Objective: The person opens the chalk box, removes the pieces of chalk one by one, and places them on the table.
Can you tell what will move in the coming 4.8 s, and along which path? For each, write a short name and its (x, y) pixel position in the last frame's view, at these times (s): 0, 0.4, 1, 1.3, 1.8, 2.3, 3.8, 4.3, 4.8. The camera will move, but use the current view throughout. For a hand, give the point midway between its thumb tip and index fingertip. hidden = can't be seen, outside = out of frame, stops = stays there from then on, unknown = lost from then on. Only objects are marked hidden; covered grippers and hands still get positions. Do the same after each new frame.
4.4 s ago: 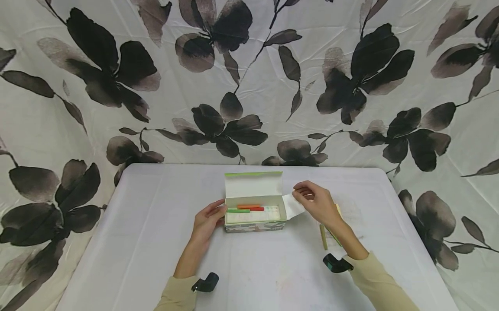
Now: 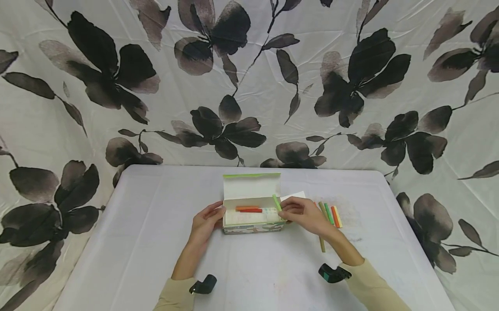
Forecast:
light green chalk stick: (278, 204) (295, 207) (322, 214) (332, 219) (339, 233) (338, 237) stops
right hand: (272, 209) (288, 212) (314, 218) (325, 223) (331, 236) (331, 236) (289, 196) (264, 198) (248, 208)

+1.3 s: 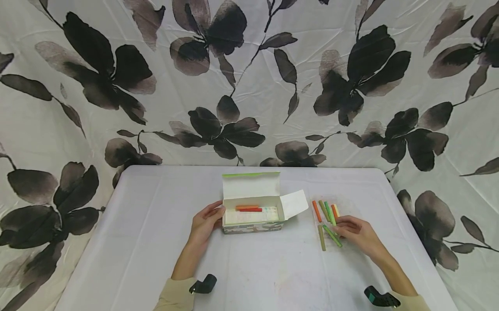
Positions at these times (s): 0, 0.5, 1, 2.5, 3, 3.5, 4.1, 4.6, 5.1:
light green chalk stick: (332, 219) (340, 233) (339, 237) stops
right hand: (325, 222) (332, 235) (332, 236) (289, 196) (263, 199) (248, 209) (248, 212) (247, 213) (241, 216)

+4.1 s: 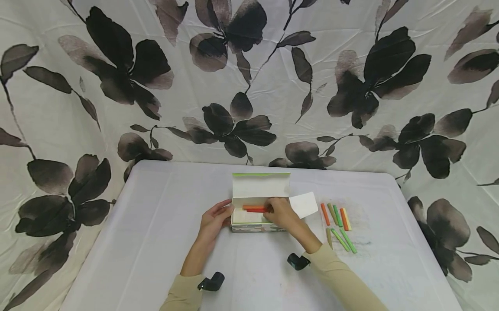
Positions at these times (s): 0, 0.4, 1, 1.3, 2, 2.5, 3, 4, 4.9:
red chalk stick: (258, 210) (256, 211) (252, 216) (250, 218) (258, 212) (278, 203) (304, 203) (347, 220) (359, 242)
right hand: (257, 210) (256, 211) (250, 214) (244, 217) (250, 212) (270, 205) (295, 203) (337, 217) (349, 239)

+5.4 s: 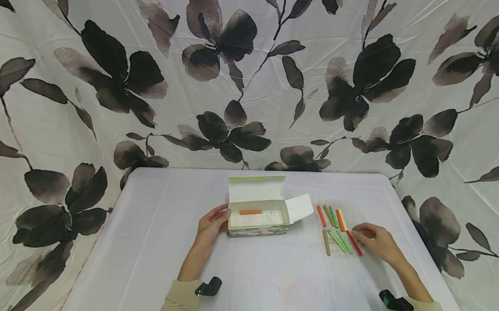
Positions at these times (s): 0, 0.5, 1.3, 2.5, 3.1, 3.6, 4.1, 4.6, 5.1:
right hand: (343, 231) (331, 209) (300, 192) (253, 210) (248, 213) (246, 215) (244, 216) (241, 214) (248, 214)

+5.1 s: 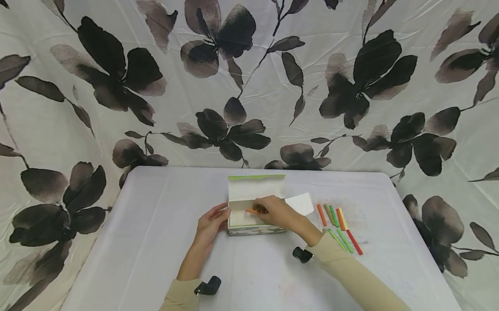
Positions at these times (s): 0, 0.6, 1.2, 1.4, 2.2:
orange chalk stick: (255, 212) (271, 206) (298, 200) (308, 200) (343, 214)
right hand: (248, 213) (263, 206) (290, 199) (300, 199) (335, 212)

